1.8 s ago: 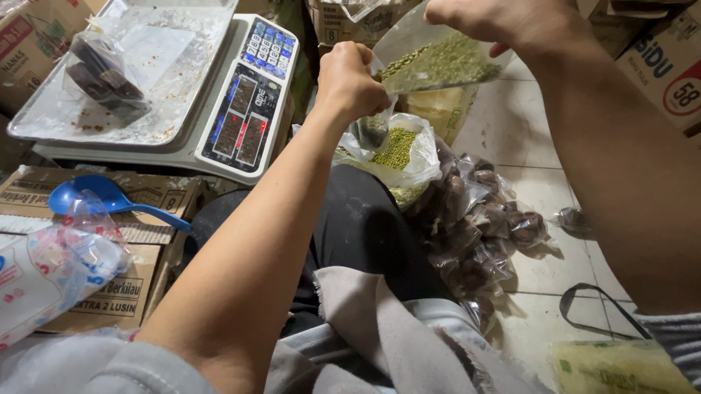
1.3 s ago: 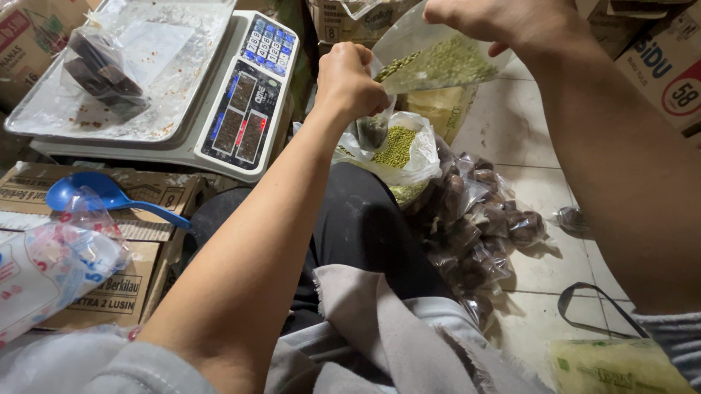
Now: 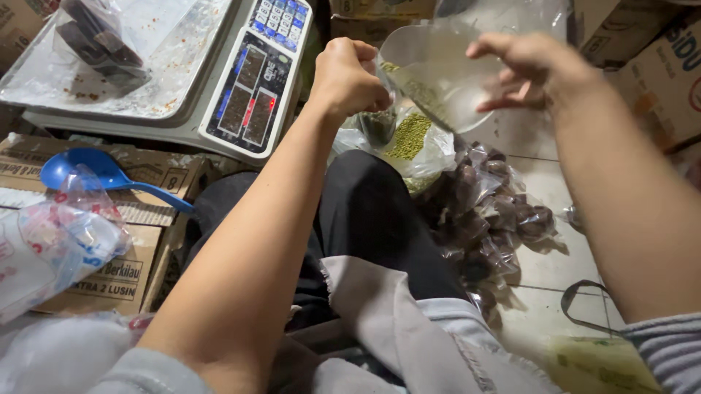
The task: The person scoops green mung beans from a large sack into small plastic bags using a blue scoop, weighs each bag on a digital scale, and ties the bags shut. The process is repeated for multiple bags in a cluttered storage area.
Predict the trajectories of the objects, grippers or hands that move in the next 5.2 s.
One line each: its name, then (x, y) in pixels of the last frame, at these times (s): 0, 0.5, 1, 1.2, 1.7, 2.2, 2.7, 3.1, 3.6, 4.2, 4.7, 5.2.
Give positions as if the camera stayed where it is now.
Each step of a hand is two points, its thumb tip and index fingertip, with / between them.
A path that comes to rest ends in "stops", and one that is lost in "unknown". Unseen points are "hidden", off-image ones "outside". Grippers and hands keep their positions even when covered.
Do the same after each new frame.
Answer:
small clear bag of mung beans: (378, 118) (330, 77) (253, 58) (160, 30) (46, 7) (52, 37) (83, 45) (87, 54) stops
translucent plastic bowl: (440, 77) (411, 139) (357, 117) stops
blue plastic scoop: (96, 173) (96, 173) (96, 173) (96, 173) (96, 173) (96, 173) (96, 173) (96, 173) (96, 173) (80, 179) (189, 150) (361, 116)
left hand: (385, 100)/(370, 57) (339, 22)/outside outside outside outside outside (105, 82)/(49, 54) (80, 106)/(16, 90) (56, 122)/(37, 107) (85, 157)/(51, 144) (137, 139)/(104, 117) (330, 131)/(319, 101)
right hand: (471, 54)/(485, 51) (420, 117)/(434, 127) (277, 116)/(274, 80) (180, 92)/(184, 57) (86, 55)/(73, 20) (81, 60)/(65, 26) (136, 31)/outside (171, 13)/outside (113, 97)/(110, 90) (134, 194)/(135, 181) (223, 162)/(217, 153) (399, 130)/(397, 130)

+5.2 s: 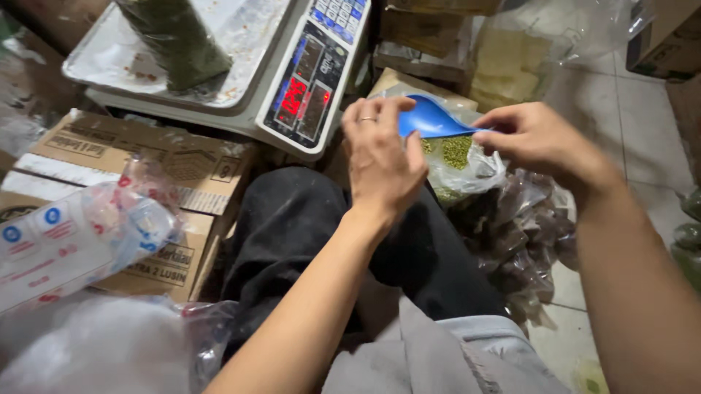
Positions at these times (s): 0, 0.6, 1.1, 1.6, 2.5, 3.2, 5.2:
small clear bag of mung beans: (173, 33) (173, 33) (173, 33) (173, 33) (173, 33) (173, 33) (160, 8)
blue plastic scoop: (434, 120) (467, 164) (466, 169) (458, 172) (473, 153) (406, 64) outside
left hand: (413, 136)/(407, 105) (458, 204)/(441, 187) (457, 207)/(455, 199) (457, 207)/(468, 195) (468, 202)/(470, 181) (379, 110)/(376, 96) (168, 39)/(100, 0)
right hand: (476, 139)/(470, 138) (502, 171)/(495, 162) (493, 177)/(497, 168) (473, 182)/(479, 177) (509, 172)/(503, 171) (459, 87)/(450, 89) outside

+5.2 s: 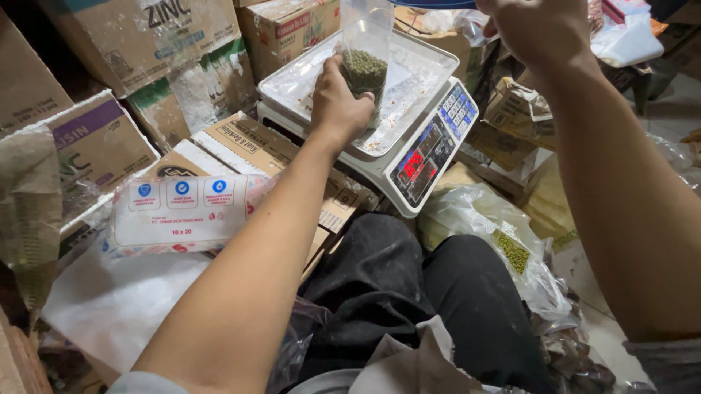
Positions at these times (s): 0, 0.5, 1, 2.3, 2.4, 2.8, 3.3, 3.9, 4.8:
blue plastic scoop: (438, 3) hidden hidden (543, 246) (543, 252) (540, 266) (516, 270) (533, 258) (485, 68)
left hand: (369, 95)/(337, 57) (366, 98)/(337, 65) (369, 107)/(348, 85) (530, 223)/(527, 214) (535, 234)/(531, 223) (527, 239)/(525, 229) (522, 237)/(519, 227) (516, 230)/(513, 217) (429, 140)/(426, 125)
right hand: outside outside/(489, 5) (485, 12)/(500, 14) (579, 257)/(577, 258) (576, 263)/(575, 261) (561, 275)/(562, 272) (527, 283)/(530, 279) (570, 285)/(560, 282) (548, 89)/(534, 87)

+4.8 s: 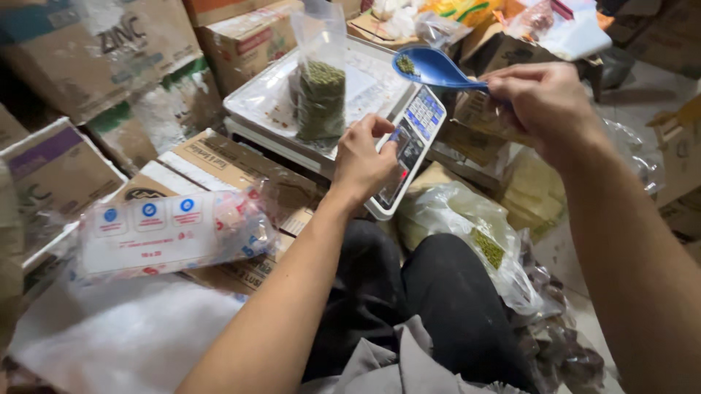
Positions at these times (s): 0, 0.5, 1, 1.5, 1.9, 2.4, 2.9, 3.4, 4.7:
small clear bag of mung beans: (321, 92) (321, 92) (321, 92) (321, 92) (321, 92) (321, 92) (321, 85) (323, 94) (358, 122)
blue plastic scoop: (433, 69) outside outside (318, 150) (286, 195) (281, 187) stops
left hand: (390, 141)/(387, 128) (332, 122)/(323, 107) (316, 127)/(306, 110) (264, 128)/(252, 115) (270, 139)/(260, 128) (291, 62)/(277, 52) (310, 12)/(283, 1) (312, 16)/(290, 14) (359, 105)/(355, 108)
right hand: (493, 85)/(482, 84) outside outside (386, 145)/(381, 147) (320, 213)/(317, 203) (350, 61)/(342, 34) (348, 25)/(333, 18) (364, 52)/(378, 21) (365, 76)/(341, 98)

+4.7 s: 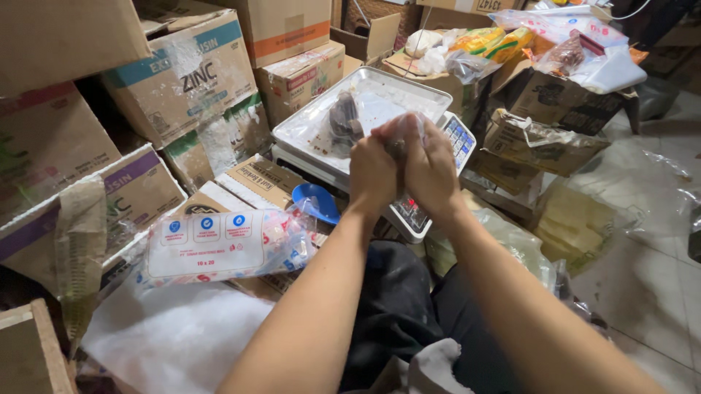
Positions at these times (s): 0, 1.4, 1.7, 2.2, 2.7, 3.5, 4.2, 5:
small clear bag of mung beans: (398, 155) (424, 286) (413, 299) (443, 306) (455, 328) (445, 259) (443, 303) (444, 302)
left hand: (401, 141)/(397, 143) (442, 226)/(462, 228) (458, 244)/(464, 223) (450, 292)/(447, 280) (486, 264)/(487, 273) (437, 244)/(428, 247) (456, 267)/(457, 255) (437, 250)/(433, 249)
right hand: (411, 117)/(388, 135) (464, 152)/(447, 158) (456, 261)/(411, 206) (479, 293)/(476, 287) (481, 268)/(452, 267) (430, 270)/(424, 272) (468, 254)/(454, 262) (442, 264)/(447, 255)

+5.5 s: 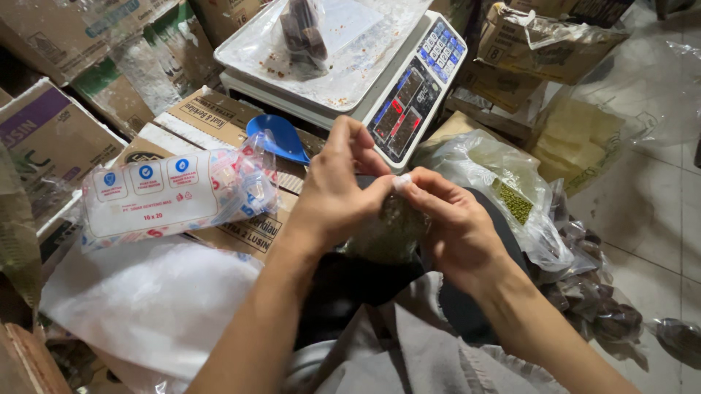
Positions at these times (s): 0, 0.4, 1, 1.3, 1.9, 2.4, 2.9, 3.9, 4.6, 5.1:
small clear bag of mung beans: (388, 227) (390, 229) (403, 238) (401, 237) (401, 228) (410, 223) (398, 208) (608, 390) outside outside
left hand: (388, 173)/(366, 147) (403, 188)/(401, 179) (420, 172)/(403, 170) (410, 186)/(420, 165) (410, 195)/(418, 182) (406, 195)/(419, 183) (393, 154)/(402, 163) outside/(691, 346) outside outside
right hand: (414, 187)/(403, 181) (422, 195)/(424, 177) (413, 199)/(416, 187) (422, 197)/(419, 198) (429, 168)/(422, 190) (439, 154)/(437, 191) (465, 188)/(460, 161) (643, 383)/(621, 372) outside outside

